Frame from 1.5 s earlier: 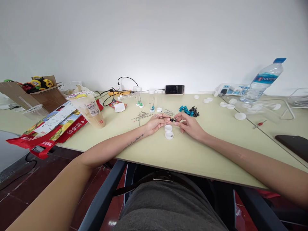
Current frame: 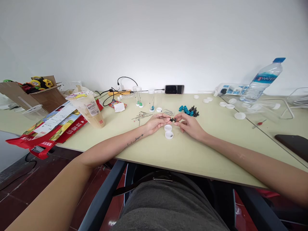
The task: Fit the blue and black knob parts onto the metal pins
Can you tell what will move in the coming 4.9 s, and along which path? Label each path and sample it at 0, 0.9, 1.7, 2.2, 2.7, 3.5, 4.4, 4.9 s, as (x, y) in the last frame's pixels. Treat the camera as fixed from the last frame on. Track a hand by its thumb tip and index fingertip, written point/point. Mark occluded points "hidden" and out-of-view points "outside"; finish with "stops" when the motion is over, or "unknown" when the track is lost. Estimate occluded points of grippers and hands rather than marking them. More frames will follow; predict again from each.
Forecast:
right hand: (175, 123)/(175, 120) (175, 123)/(174, 120) (176, 121)/(175, 120) (180, 116)/(175, 122) stops

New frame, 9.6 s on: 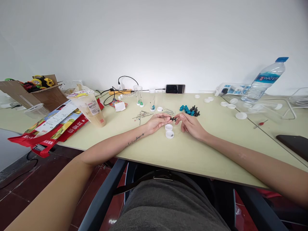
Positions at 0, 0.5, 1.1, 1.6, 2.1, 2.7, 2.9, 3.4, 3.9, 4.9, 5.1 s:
right hand: (182, 115)/(174, 118) (182, 115)/(174, 118) (182, 115)/(174, 118) (181, 116)/(174, 118) (182, 115)/(174, 118) (182, 115)/(175, 119) (181, 115)/(175, 119) (181, 115)/(175, 118) (179, 116)/(175, 120) (180, 117)/(177, 125) (178, 119)/(175, 123)

